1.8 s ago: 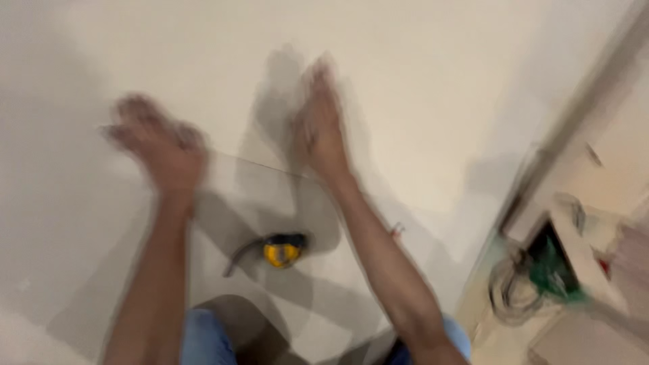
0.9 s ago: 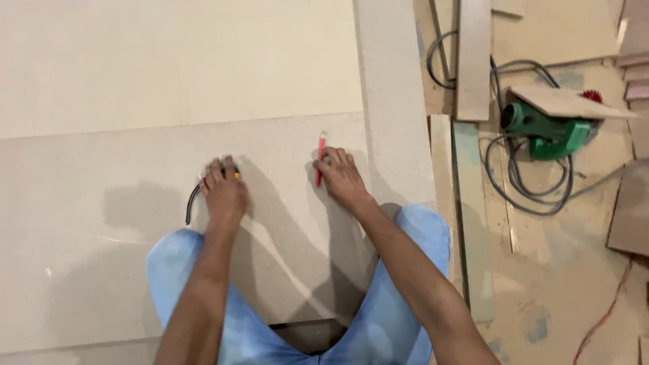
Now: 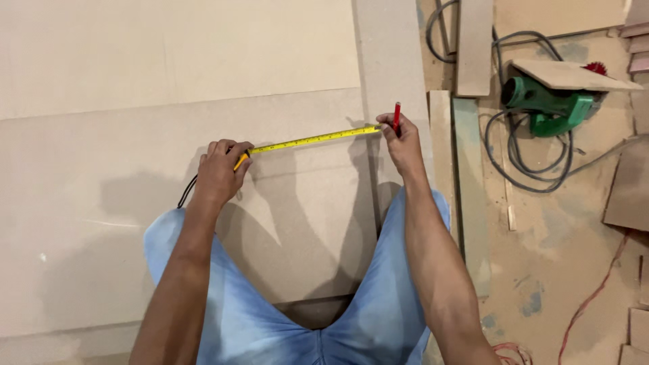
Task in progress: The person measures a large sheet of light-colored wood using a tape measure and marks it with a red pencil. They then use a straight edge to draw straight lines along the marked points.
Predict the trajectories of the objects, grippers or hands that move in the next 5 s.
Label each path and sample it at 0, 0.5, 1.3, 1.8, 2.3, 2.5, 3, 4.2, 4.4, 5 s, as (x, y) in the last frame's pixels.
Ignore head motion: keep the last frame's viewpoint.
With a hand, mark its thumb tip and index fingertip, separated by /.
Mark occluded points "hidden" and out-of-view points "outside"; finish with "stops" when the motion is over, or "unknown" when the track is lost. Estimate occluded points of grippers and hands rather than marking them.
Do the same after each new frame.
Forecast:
yellow and black tape measure: (238, 159) (236, 149) (233, 151) (215, 155) (200, 164) stops
red pencil: (396, 119) (384, 125) (380, 122) (410, 122) (348, 160) (350, 161) stops
left hand: (250, 164)/(249, 147) (244, 150)/(245, 140) (246, 154)/(246, 145) (229, 156)/(219, 137) (290, 129)/(274, 101) (291, 126)/(275, 100) (289, 116)/(271, 91) (294, 118)/(277, 92) (294, 119)/(278, 92) (300, 121)/(283, 93)
right hand: (384, 127)/(380, 122) (378, 129)/(373, 124) (377, 126)/(372, 120) (408, 112)/(389, 115) (342, 143)/(356, 143) (331, 132)/(334, 106) (266, 187)/(263, 151) (306, 213)/(306, 183) (300, 227)/(302, 195) (382, 100)/(396, 73)

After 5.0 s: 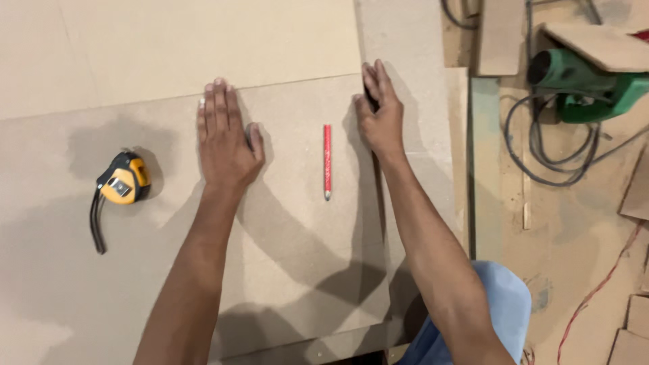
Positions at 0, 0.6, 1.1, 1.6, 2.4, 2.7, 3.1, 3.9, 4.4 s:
left hand: (252, 127)/(226, 88) (240, 128)/(214, 82) (146, 135)/(140, 101) outside (16, 199)/outside outside outside (215, 178)/(202, 142) (214, 177)/(198, 139)
right hand: (359, 97)/(378, 63) (349, 114)/(359, 94) (314, 116)/(328, 91) outside outside outside (285, 195)/(295, 176) (276, 149)/(281, 134) (273, 148)/(278, 135)

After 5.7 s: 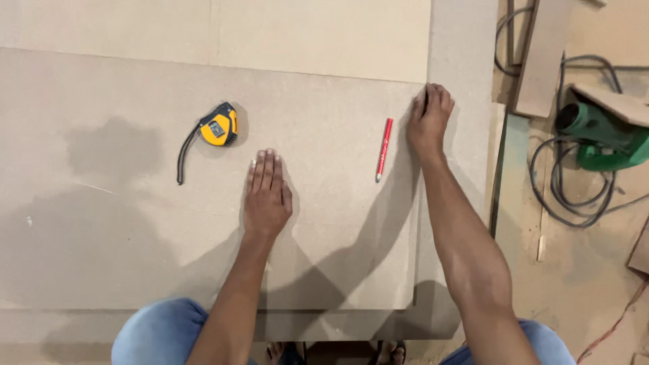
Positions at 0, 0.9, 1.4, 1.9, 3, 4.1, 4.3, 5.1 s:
yellow and black tape measure: (219, 125) (219, 125) (219, 125) (219, 125) (224, 191) (244, 277) (200, 272) (189, 262)
red pencil: (384, 149) (384, 149) (384, 149) (384, 149) (334, 192) (351, 264) (402, 267) (382, 256)
left hand: (282, 188)/(276, 161) (302, 157)/(296, 127) (349, 112)/(341, 78) (348, 112)/(336, 78) (240, 186)/(221, 154) (256, 281)/(246, 248) (211, 272)/(210, 245) (194, 269)/(203, 246)
right hand: (418, 97)/(430, 79) (406, 127)/(427, 109) (422, 108)/(427, 92) (422, 106)/(429, 88) (342, 217)/(348, 194) (334, 266)/(333, 256) (386, 261)/(384, 253) (369, 258)/(369, 254)

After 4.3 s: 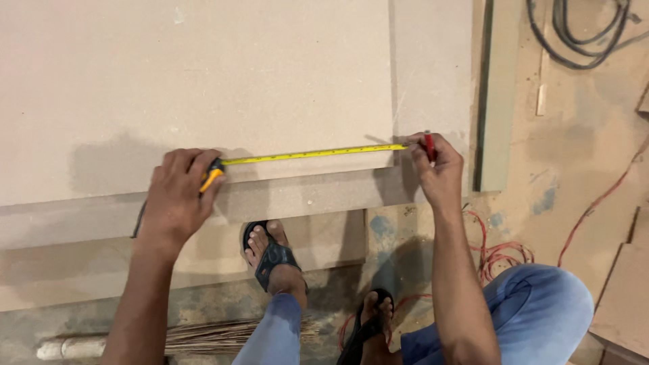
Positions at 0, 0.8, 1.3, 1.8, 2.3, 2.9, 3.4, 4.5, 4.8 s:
yellow and black tape measure: (208, 173) (194, 166) (197, 165) (192, 166) (193, 166) (196, 166) (197, 164) (201, 157) (203, 157)
red pencil: (430, 147) (406, 140) (423, 141) (389, 161) (390, 160) (392, 163) (393, 164) stops
left hand: (224, 179)/(215, 152) (206, 180)/(208, 155) (208, 179)/(211, 157) (206, 177)/(205, 155) (207, 177)/(206, 154) (207, 180)/(208, 157) (208, 178)/(208, 155) (212, 177)/(212, 155) (214, 176)/(215, 155)
right hand: (412, 144)/(408, 135) (391, 145)/(391, 140) (402, 136)/(389, 149) (365, 153)/(362, 148) (366, 158)/(362, 148) (366, 161)/(362, 152) (366, 162)/(361, 154) (371, 162)/(366, 150) (369, 161)/(367, 150)

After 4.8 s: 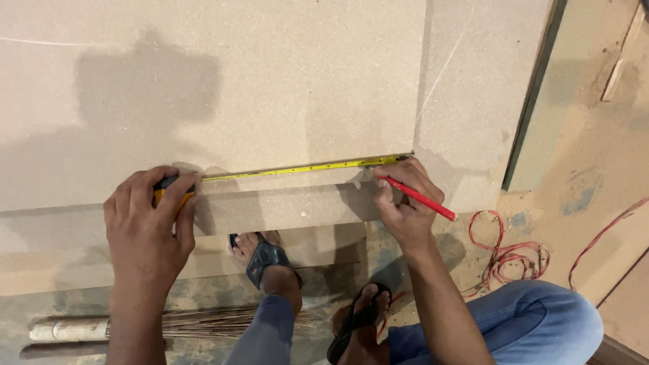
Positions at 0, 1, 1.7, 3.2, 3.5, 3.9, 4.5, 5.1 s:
red pencil: (416, 197) (420, 198) (413, 194) (402, 193) (403, 194) (401, 194) (403, 195) (410, 188)
right hand: (382, 179)/(381, 168) (382, 181)/(380, 172) (381, 182)/(378, 173) (373, 183)/(368, 170) (372, 179)/(368, 169) (372, 180)/(368, 168) (373, 183)/(367, 172) (378, 185)/(374, 179)

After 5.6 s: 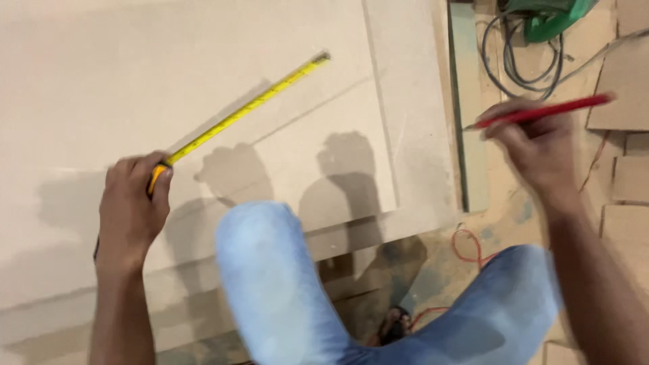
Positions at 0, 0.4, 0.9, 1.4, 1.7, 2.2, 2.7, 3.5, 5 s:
yellow and black tape measure: (155, 177) (92, 242) (243, 111) (279, 90) (285, 87) (280, 101) (276, 101) (272, 109) (272, 115)
red pencil: (542, 112) (540, 115) (478, 92) (453, 71) (453, 69) (465, 67) (444, 85) (449, 89) (447, 97)
left hand: (169, 172)/(166, 158) (108, 232)/(104, 223) (255, 113)/(253, 98) (289, 102)/(289, 87) (293, 103)/(294, 86) (292, 104)/(293, 90) (284, 103)/(292, 90) (280, 115)/(288, 99) (283, 116)/(289, 107)
right hand: (497, 134)/(493, 131) (526, 116)/(515, 109) (465, 83)/(459, 74) (440, 62)/(442, 54) (439, 59)/(440, 52) (456, 55)/(449, 43) (422, 83)/(421, 72) (428, 88)/(423, 74) (426, 95)/(421, 83)

